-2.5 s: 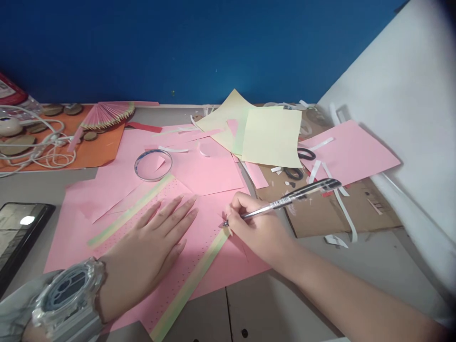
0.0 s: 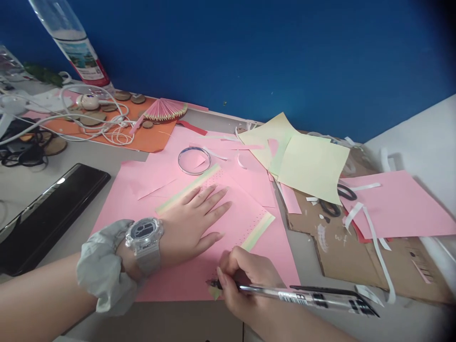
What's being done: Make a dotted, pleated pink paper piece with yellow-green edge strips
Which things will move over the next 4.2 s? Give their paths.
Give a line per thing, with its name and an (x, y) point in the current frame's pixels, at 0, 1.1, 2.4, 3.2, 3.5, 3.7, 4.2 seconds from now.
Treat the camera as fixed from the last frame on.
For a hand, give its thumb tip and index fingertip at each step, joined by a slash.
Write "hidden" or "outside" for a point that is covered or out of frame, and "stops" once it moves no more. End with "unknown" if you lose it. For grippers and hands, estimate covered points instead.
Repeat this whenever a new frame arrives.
clear pen with black cap: (294, 296) (298, 287) (307, 279) (322, 265) (312, 267) (331, 264) (317, 260)
right hand: (220, 274)/(236, 283) (228, 265)/(243, 275) (239, 251)/(255, 265) (253, 238)/(268, 257) (246, 241)/(260, 258) (256, 236)/(269, 255) (250, 234)/(266, 251)

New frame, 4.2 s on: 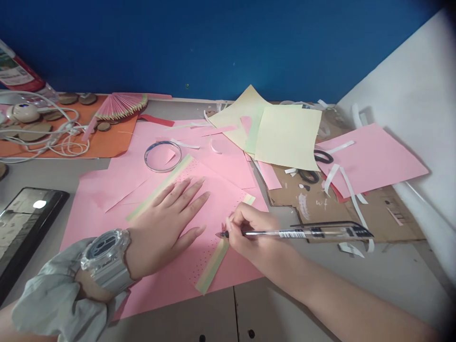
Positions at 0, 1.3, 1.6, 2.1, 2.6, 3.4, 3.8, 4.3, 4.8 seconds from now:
clear pen with black cap: (292, 234) (290, 218) (299, 212) (306, 208) (312, 205) (303, 207) (317, 202) (305, 205) (307, 204)
right hand: (228, 222)/(245, 236) (234, 218)/(248, 227) (240, 208)/(253, 222) (245, 205)/(256, 219) (246, 203)/(258, 216) (245, 201)/(255, 214) (253, 195)/(265, 210) (250, 196)/(260, 209) (248, 194)/(259, 208)

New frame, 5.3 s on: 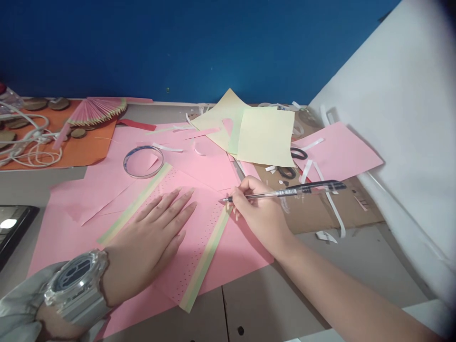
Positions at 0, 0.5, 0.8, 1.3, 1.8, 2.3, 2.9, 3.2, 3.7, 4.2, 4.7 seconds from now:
clear pen with black cap: (285, 193) (290, 193) (297, 195) (303, 200) (276, 218) (250, 235) (289, 208) (275, 238) (245, 247) (251, 245) (261, 238)
dotted pink paper with yellow-green edge strips: (169, 227) (169, 227) (169, 227) (169, 227) (174, 236) (192, 236) (200, 220) stops
left hand: (180, 233)/(197, 203) (180, 232)/(197, 203) (180, 232)/(197, 203) (179, 232)/(197, 204) (162, 200)/(177, 209) (121, 176)/(139, 182) (122, 177)/(128, 171) (168, 216)/(175, 214) (174, 225)/(175, 233) (176, 225)/(176, 232) (180, 229)/(178, 232)
right hand: (233, 189)/(242, 202) (237, 186)/(245, 199) (240, 184)/(248, 199) (250, 180)/(253, 195) (227, 191)/(231, 192) (241, 208)/(227, 213) (258, 175)/(256, 176) (202, 234)/(210, 247) (184, 244)/(206, 254) (193, 242)/(212, 252) (204, 237)/(219, 248)

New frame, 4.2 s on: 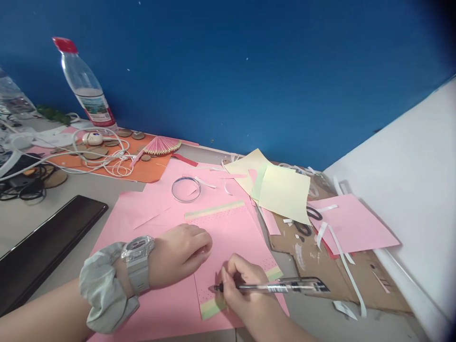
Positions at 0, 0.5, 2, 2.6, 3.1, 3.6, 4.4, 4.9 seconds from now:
clear pen with black cap: (271, 288) (281, 283) (305, 288) (309, 290) (315, 291) (314, 296) (332, 295) (327, 291)
left hand: (205, 250)/(204, 256) (206, 254)/(205, 256) (210, 258)/(205, 255) (209, 258)/(202, 254) (211, 258)/(204, 254) (211, 258)/(203, 253) (211, 259)/(203, 254) (215, 255)/(206, 252)
right hand: (218, 270)/(233, 286) (228, 267)/(240, 283) (258, 258)/(267, 277) (255, 259)/(266, 279) (264, 259)/(272, 280) (259, 263)/(270, 282) (273, 257)/(283, 277) (273, 257)/(285, 276)

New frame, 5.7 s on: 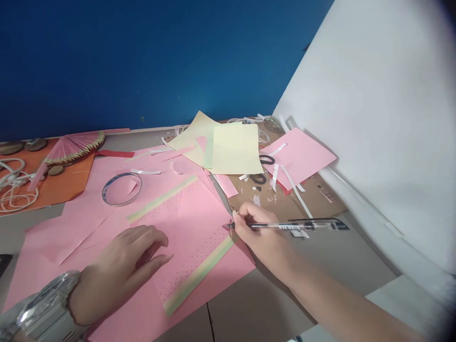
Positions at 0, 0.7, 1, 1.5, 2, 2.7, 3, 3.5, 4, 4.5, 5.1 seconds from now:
clear pen with black cap: (286, 226) (287, 229) (292, 221) (292, 214) (327, 213) (187, 225) (185, 230) (190, 230) (195, 226) (197, 219) (202, 222)
dotted pink paper with yellow-green edge strips: (182, 237) (182, 237) (182, 237) (182, 237) (186, 255) (192, 266) (194, 261) stops
left hand: (167, 256)/(160, 250) (166, 255)/(160, 252) (166, 255)/(160, 250) (167, 253)/(161, 252) (167, 266)/(163, 267) (146, 228)/(147, 223) stops
right hand: (236, 218)/(248, 231) (237, 217)/(251, 229) (240, 211)/(253, 226) (245, 205)/(257, 222) (264, 194)/(264, 210) (142, 238)/(160, 245) (142, 243)/(158, 249) (149, 239)/(160, 247) (156, 235)/(167, 244) (159, 231)/(171, 238) (162, 230)/(175, 237)

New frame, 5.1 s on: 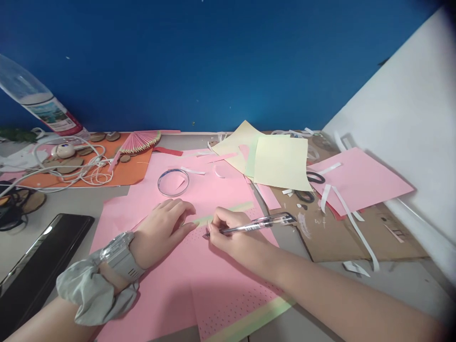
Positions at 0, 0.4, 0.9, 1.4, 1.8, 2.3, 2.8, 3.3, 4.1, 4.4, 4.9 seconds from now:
clear pen with black cap: (251, 227) (254, 221) (260, 219) (264, 224) (271, 218) (266, 220) (273, 218) (270, 206) (267, 219) (267, 220) (271, 217)
dotted pink paper with yellow-green edge strips: (232, 263) (232, 263) (232, 263) (232, 263) (232, 263) (226, 263) (226, 263) (226, 263) (218, 263) stops
left hand: (194, 222)/(193, 216) (195, 222)/(193, 216) (193, 221)/(193, 216) (194, 221)/(192, 215) (195, 222)/(193, 216) (196, 224)/(200, 218) (192, 224)/(211, 226) (194, 225)/(208, 228) (194, 225)/(207, 229) (194, 225)/(206, 229) (193, 225)/(209, 227)
right hand: (211, 225)/(222, 235) (216, 222)/(227, 232) (222, 219)/(232, 230) (227, 222)/(236, 232) (234, 218)/(244, 227) (229, 217)/(240, 228) (231, 219)/(241, 228) (232, 213)/(242, 224) (230, 221)/(242, 229) stops

